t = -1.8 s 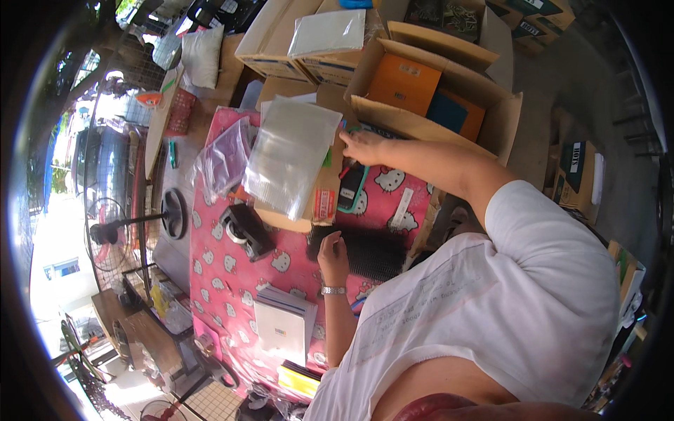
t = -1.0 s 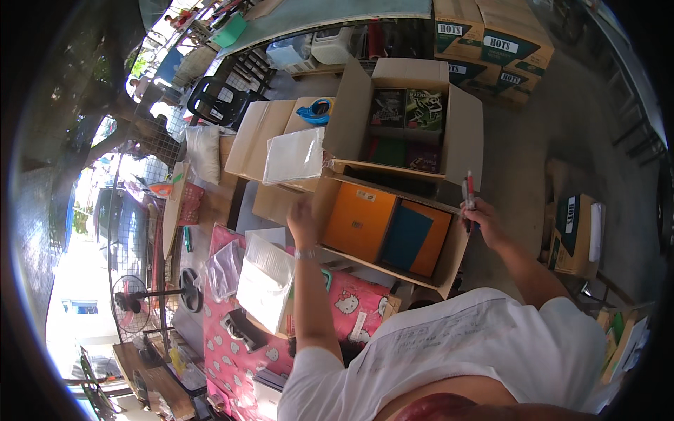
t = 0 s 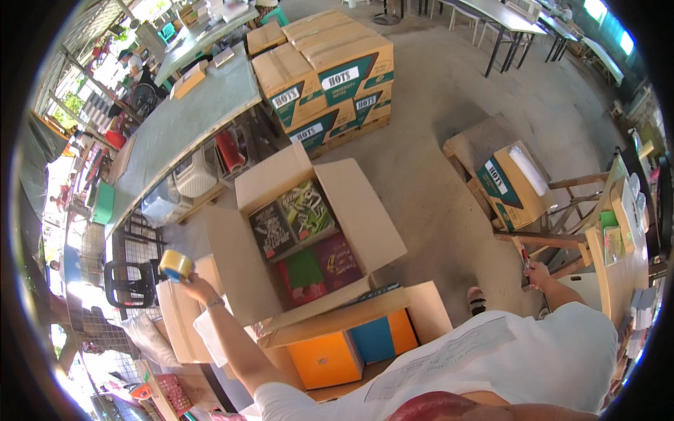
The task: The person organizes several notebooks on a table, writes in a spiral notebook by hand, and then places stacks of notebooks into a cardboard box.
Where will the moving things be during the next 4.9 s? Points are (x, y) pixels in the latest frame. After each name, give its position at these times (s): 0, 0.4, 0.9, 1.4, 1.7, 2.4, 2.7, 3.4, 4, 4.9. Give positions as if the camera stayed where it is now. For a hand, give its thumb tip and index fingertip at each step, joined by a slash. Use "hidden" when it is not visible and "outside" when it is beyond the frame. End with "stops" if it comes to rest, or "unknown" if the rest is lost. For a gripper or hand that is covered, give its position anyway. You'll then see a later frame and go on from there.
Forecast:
bunch of red and black pens: (526, 263) (510, 233) (513, 167) (523, 147) (529, 136) (538, 116) (553, 100) (573, 78) hidden hidden
blue dispenser with packing tape roll: (176, 266) (171, 215) (300, 20) outside outside outside (533, 2) (544, 15) (571, 23) (581, 28)
left hand: (191, 269)/(183, 270) (197, 219)/(179, 234) outside/(257, 9) outside outside outside outside/(536, 4) (548, 16)/(549, 20) (574, 26)/(573, 25) (582, 29)/(582, 30)
right hand: (526, 273)/(530, 273) (508, 240)/(509, 239) (513, 176)/(515, 176) (506, 155)/(507, 160) (502, 140)/(503, 145) (533, 111)/(531, 112) (523, 107)/(521, 109) (577, 82)/(578, 85) (580, 93)/(579, 94) (593, 82)/(592, 85)

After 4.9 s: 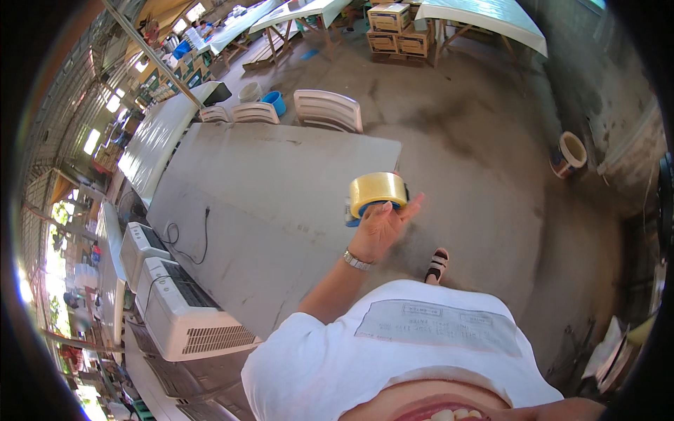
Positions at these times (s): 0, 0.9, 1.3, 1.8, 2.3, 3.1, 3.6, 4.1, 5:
bunch of red and black pens: hidden hidden (466, 87) (382, 39) (342, 40) (297, 44) (265, 48) (240, 52) (186, 49)
blue dispenser with packing tape roll: (376, 197) (367, 16) outside outside (258, 9) (220, 33) (204, 36) (189, 43) (182, 57)
left hand: (387, 206)/(396, 177) (364, 15)/(363, 19) outside outside (251, 11)/(247, 14) (216, 35)/(215, 38) (204, 38)/(201, 41) (190, 46)/(189, 45) (186, 58)/(184, 58)
right hand: (492, 337)/(492, 337) (497, 135)/(499, 141) (465, 87)/(467, 88) (384, 42)/(386, 42) (367, 50)/(370, 52) (294, 47)/(297, 47) (263, 49)/(265, 49) (241, 52)/(243, 52) (187, 50)/(188, 50)

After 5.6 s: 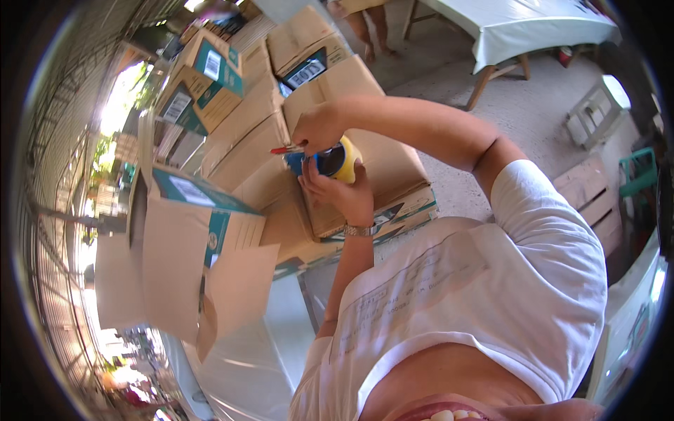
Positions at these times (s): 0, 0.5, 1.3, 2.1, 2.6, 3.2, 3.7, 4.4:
bunch of red and black pens: (292, 149) (281, 132) (569, 151) (611, 165) (538, 113) (487, 21) (492, 13) (497, 18)
blue dispenser with packing tape roll: (327, 160) (329, 160) (355, 144) hidden hidden hidden hidden hidden
left hand: (359, 161)/(313, 156) (361, 161)/(316, 150) (346, 127)/(302, 113) (596, 53)/(599, 30) (561, 23)/(566, 13) outside outside outside
right hand: (310, 152)/(311, 143) (307, 141)/(310, 134) (570, 135)/(555, 137) (600, 151)/(598, 157) (525, 110)/(518, 107) (480, 18)/(477, 14) (491, 12)/(491, 7) (496, 19)/(497, 14)

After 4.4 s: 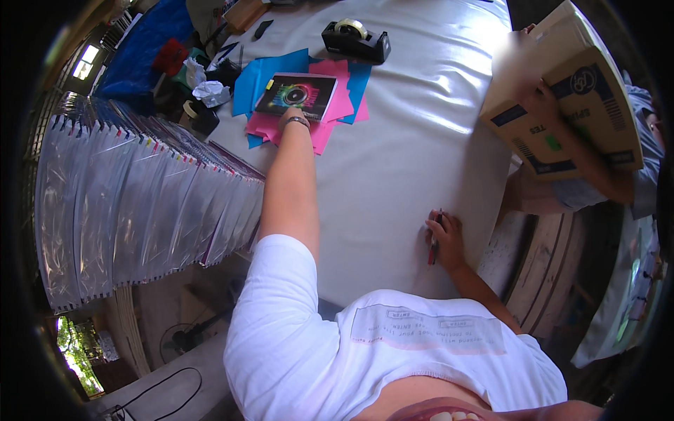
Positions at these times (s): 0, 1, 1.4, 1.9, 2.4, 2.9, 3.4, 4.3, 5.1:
bunch of red and black pens: (435, 238) (407, 250) (399, 248) (443, 241) (497, 233) (491, 174) (479, 175) (479, 175) (483, 187)
black spiral notebook with colorful cover design: (297, 97) (359, 268) (348, 265) (341, 272) (339, 268) (381, 235) stops
pink spiral notebook: hidden (408, 217) (406, 216) (422, 226) (423, 223) (428, 225) (434, 218) stops
left hand: (294, 106)/(290, 112) (333, 268)/(332, 246) (334, 273)/(322, 254) (331, 276)/(321, 256) (330, 275)/(318, 254) (391, 255)/(404, 215) (407, 241)/(427, 215) (410, 242)/(429, 215) (413, 238)/(431, 212)
right hand: (431, 234)/(429, 223) (393, 256)/(404, 244) (409, 243)/(404, 235) (438, 232)/(447, 219) (496, 220)/(505, 219) (472, 169)/(472, 163) (457, 177)/(458, 176) (459, 175)/(463, 175) (461, 190)/(464, 187)

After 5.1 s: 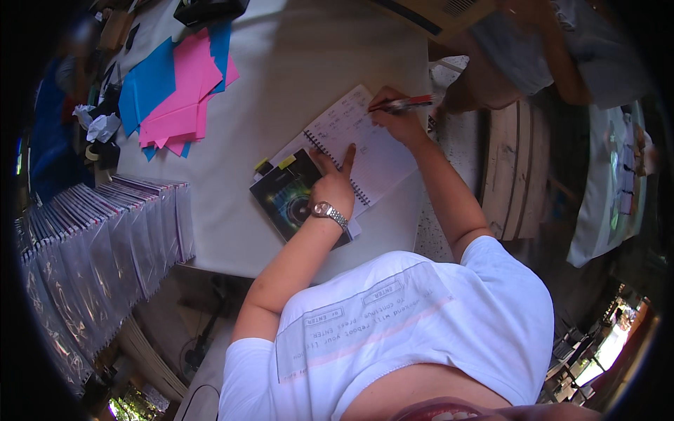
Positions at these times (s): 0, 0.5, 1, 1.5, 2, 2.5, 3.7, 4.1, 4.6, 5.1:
bunch of red and black pens: (401, 104) (402, 109) (401, 108) (402, 108) (403, 107) (407, 107) (411, 107) (412, 107) (409, 106) (424, 102)
right hand: (374, 115)/(377, 110) (376, 115)/(378, 112) (376, 115)/(379, 112) (377, 113)/(381, 110) (376, 112)/(382, 111) (378, 110)/(382, 107) (382, 108)/(385, 105) (382, 108)/(385, 105) (383, 106)/(386, 105) (392, 103)/(394, 102)

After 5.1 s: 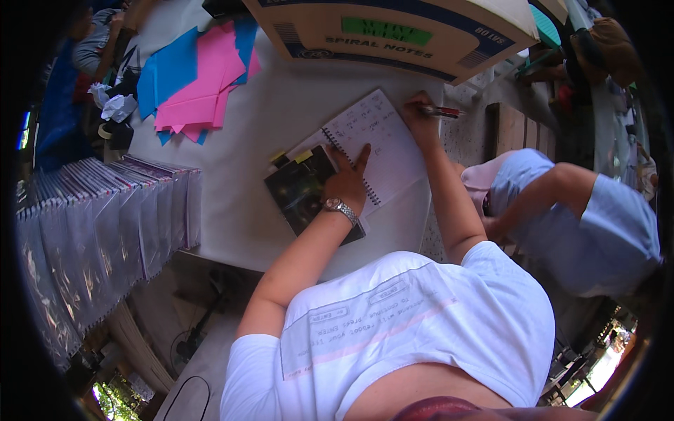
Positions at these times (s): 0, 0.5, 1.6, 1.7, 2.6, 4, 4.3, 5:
bunch of red and black pens: (436, 111) (431, 149) (352, 116) (334, 87) hidden (376, 297) (403, 276) hidden
black spiral notebook with colorful cover design: (307, 193) (253, 263) (325, 185) (327, 166) (327, 166) (327, 166) (327, 166) hidden
open HOTS cardboard box: hidden hidden hidden hidden outside hidden outside (402, 267)
left hand: (348, 182)/(363, 148) (266, 215)/(258, 197) (343, 184)/(322, 179) (338, 191)/(319, 184) outside unknown
right hand: (406, 109)/(408, 109) (415, 164)/(435, 152) (347, 122)/(357, 124) (338, 101)/(337, 88) (317, 121)/(300, 111) (387, 297)/(380, 293) (402, 291)/(395, 278) (516, 247)/(519, 231)

